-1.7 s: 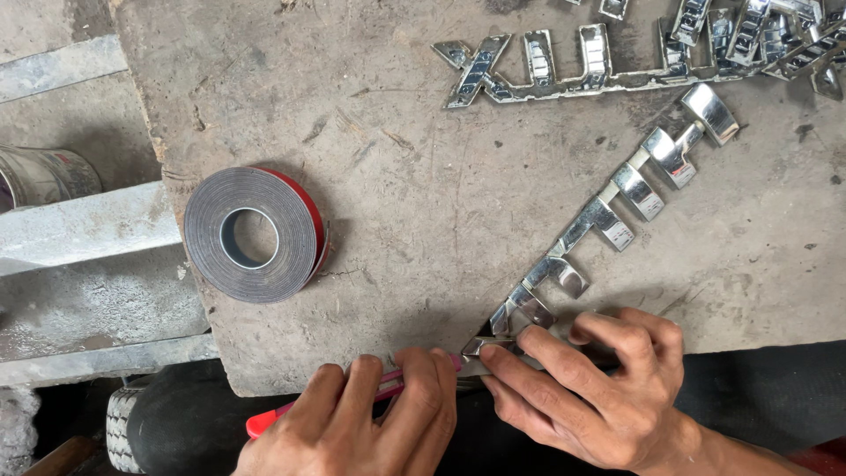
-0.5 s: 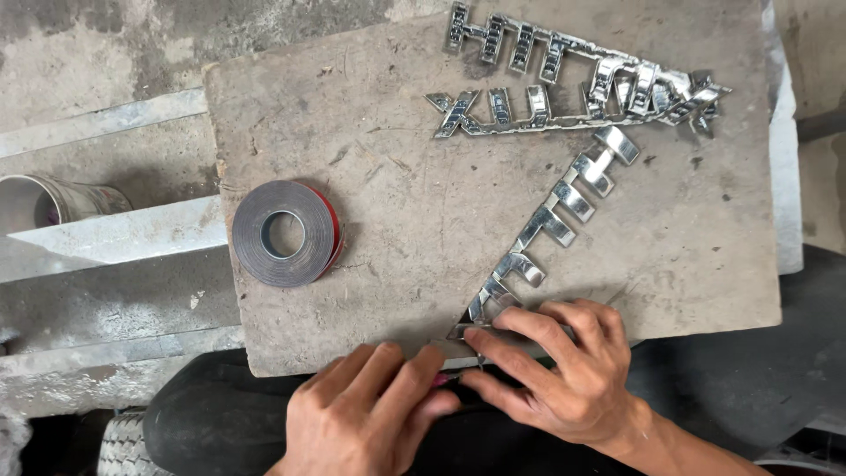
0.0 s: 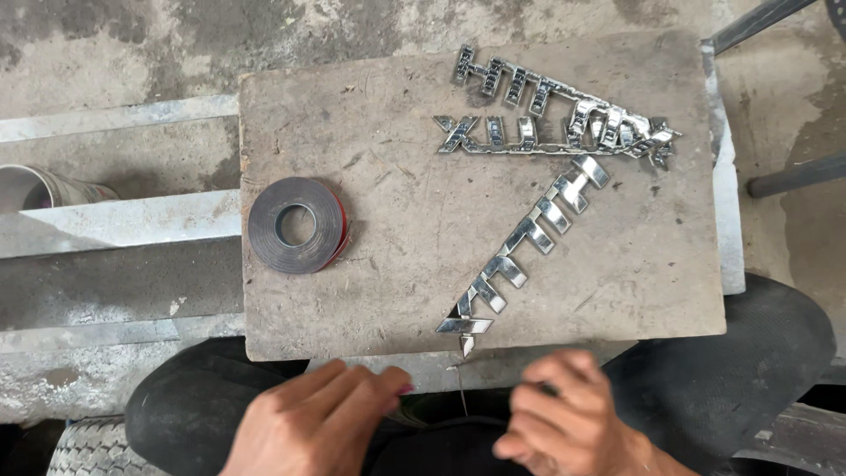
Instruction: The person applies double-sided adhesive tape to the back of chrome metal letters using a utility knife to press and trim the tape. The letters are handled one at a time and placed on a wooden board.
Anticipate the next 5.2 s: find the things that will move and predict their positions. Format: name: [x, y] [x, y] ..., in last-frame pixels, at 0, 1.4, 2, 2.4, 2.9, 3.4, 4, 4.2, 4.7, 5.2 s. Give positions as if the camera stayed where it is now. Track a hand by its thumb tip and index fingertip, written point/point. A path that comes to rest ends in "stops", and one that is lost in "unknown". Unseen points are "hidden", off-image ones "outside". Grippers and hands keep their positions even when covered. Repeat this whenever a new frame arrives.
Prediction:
chrome HILUX emblem with red tape backing: [530, 230] [540, 253] [542, 252] [542, 252] [539, 251] [539, 256] [540, 257] [540, 259] [541, 256] [535, 242]
pink and red utility knife: [350, 403] [383, 346] [382, 351] [377, 348] [384, 352] [384, 357] [382, 361] [383, 365] [380, 345] [361, 351]
left hand: [384, 404]/[392, 381] [430, 359]/[439, 340] [421, 366]/[428, 351] [404, 370]/[420, 342] [426, 364]/[438, 337] [431, 366]/[440, 337] [431, 366]/[437, 340] [432, 369]/[440, 342] [416, 361]/[433, 336] [413, 360]/[424, 330]
right hand: [482, 449]/[514, 423] [465, 394]/[463, 379] [461, 382]/[469, 375] [474, 386]/[462, 374] [470, 398]/[459, 373] [465, 399]/[455, 383] [458, 399]/[463, 384] [459, 403]/[461, 388] [468, 394]/[456, 379] [473, 386]/[461, 353]

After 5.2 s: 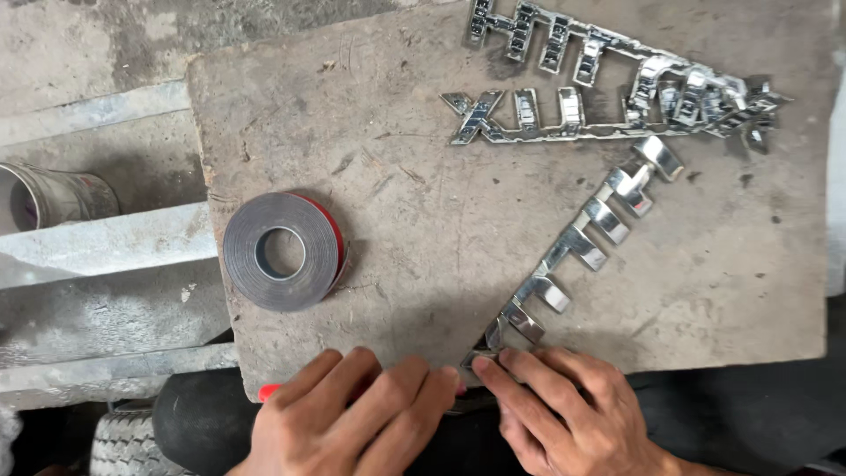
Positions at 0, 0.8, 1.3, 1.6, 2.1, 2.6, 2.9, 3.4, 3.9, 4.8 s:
chrome HILUX emblem with red tape backing: [574, 243] [582, 245] [537, 313] [507, 251] [504, 257] [490, 266] [487, 267] [487, 267] [485, 268] [480, 270]
pink and red utility knife: [370, 391] [381, 388] [400, 402] [430, 403] [483, 380] [488, 392] [488, 388] [486, 388] [482, 388] [478, 389]
left hand: [432, 395]/[442, 361] [406, 418]/[434, 377] [420, 417]/[457, 387] [451, 420]/[489, 390] [525, 402]/[530, 366] [520, 389]/[532, 361] [528, 391]/[538, 361] [523, 385]/[532, 360] [525, 388]/[531, 362] [512, 380]/[522, 365]
right hand: [501, 401]/[485, 368] [543, 398]/[543, 365] [619, 457]/[614, 439] [644, 356]/[632, 349] [624, 348]/[629, 325] [574, 361]/[587, 327] [573, 366]/[576, 327] [573, 370]/[555, 326] [570, 370]/[556, 328] [569, 369]/[555, 338]

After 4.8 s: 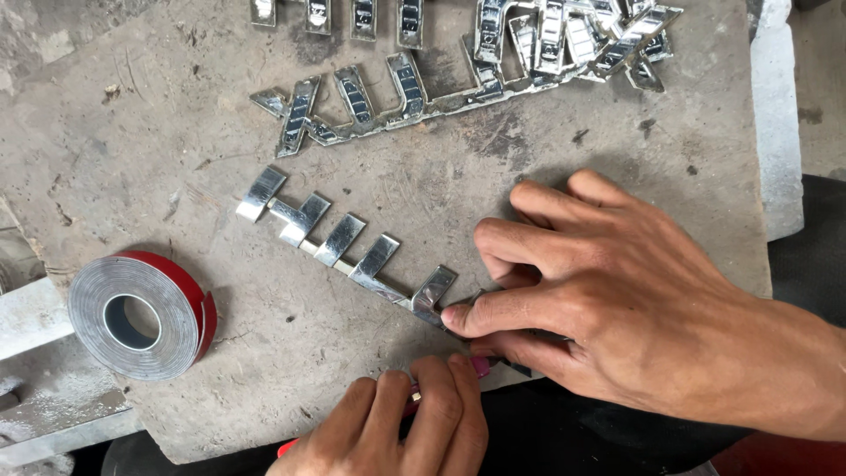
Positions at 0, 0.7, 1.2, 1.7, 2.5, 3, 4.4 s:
chrome HILUX emblem with red tape backing: [378, 271] [389, 259] [397, 254] [349, 179] [137, 278] [139, 304] [461, 373]
pink and red utility knife: [403, 398] [381, 422] [335, 396] [332, 293] [201, 342] [217, 374] [275, 362]
left hand: [443, 379]/[447, 363] [426, 411]/[423, 377] [383, 391]/[382, 368] [405, 290]/[376, 256] [268, 323]/[299, 326] [284, 373]/[302, 356] [385, 373]/[372, 339]
right hand: [493, 360]/[471, 331] [496, 339]/[471, 309] [556, 356]/[543, 324] [541, 313]/[513, 275] [437, 418]/[470, 404] [487, 414]/[501, 407] [443, 300]/[439, 282]

